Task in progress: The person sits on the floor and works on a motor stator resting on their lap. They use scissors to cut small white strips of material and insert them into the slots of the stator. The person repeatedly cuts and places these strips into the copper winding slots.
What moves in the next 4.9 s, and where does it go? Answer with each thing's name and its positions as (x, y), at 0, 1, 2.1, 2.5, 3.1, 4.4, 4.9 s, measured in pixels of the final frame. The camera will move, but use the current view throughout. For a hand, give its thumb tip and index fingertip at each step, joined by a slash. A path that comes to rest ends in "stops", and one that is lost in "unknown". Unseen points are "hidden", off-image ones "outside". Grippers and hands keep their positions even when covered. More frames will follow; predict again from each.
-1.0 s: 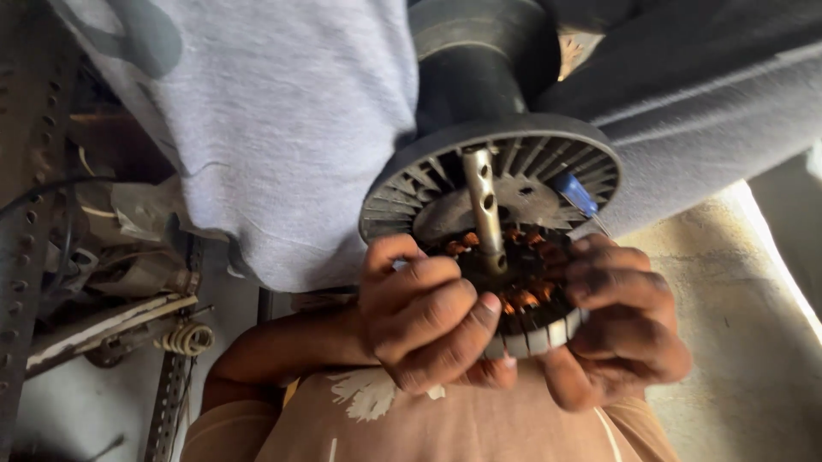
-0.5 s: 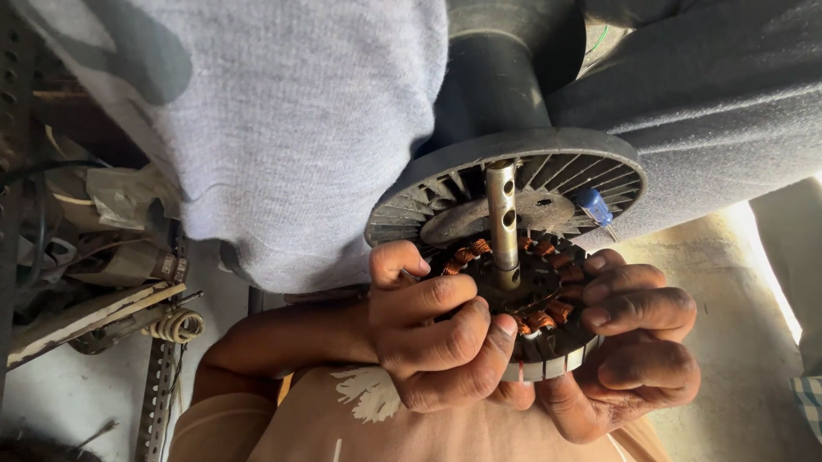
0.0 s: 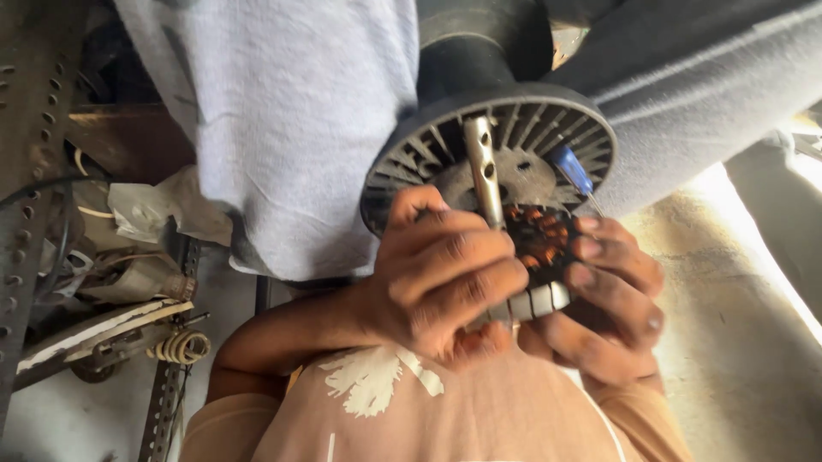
motor stator with copper windings and shaft: (507, 263) (517, 304) (507, 296) (505, 312) (538, 334) stops
blue-handled screwdriver: (582, 184) (576, 197) (658, 451) (634, 343) (611, 235) stops
orange-handled scissors: hidden hidden hidden (539, 341) (565, 309) (498, 329) (508, 354)
left hand: (516, 329)/(520, 269) (502, 336)/(498, 298) (519, 333)/(498, 300) (504, 340)/(482, 303) (500, 426)/(466, 429) (517, 397)/(517, 382) (515, 398)/(519, 385)
right hand: (502, 328)/(540, 325) (594, 223)/(601, 214) (565, 351)/(592, 371) (630, 308)/(642, 307) (554, 312)/(572, 308) (494, 347)/(489, 317) (499, 370)/(492, 339)

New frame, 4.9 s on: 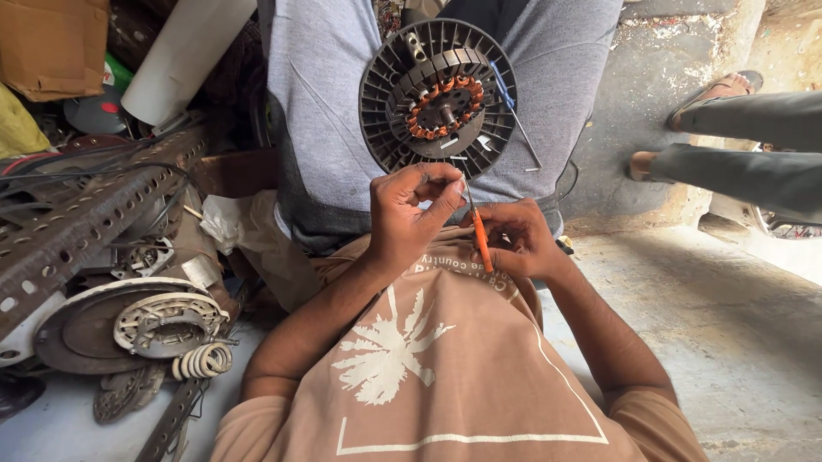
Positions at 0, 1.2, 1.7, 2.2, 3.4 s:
orange-handled scissors: (477, 221) (507, 154) (497, 160) (485, 152) (485, 152)
small white insulation strip: (461, 185) (452, 189) (463, 199) (479, 225) (477, 219)
left hand: (458, 185)/(458, 174) (447, 192)/(444, 168) (455, 204)/(452, 194) (469, 225)/(450, 222) (472, 219)/(465, 208)
right hand: (480, 255)/(468, 226) (509, 192)/(518, 185) (506, 196)/(508, 180) (501, 217)/(493, 209) (481, 224)/(485, 216)

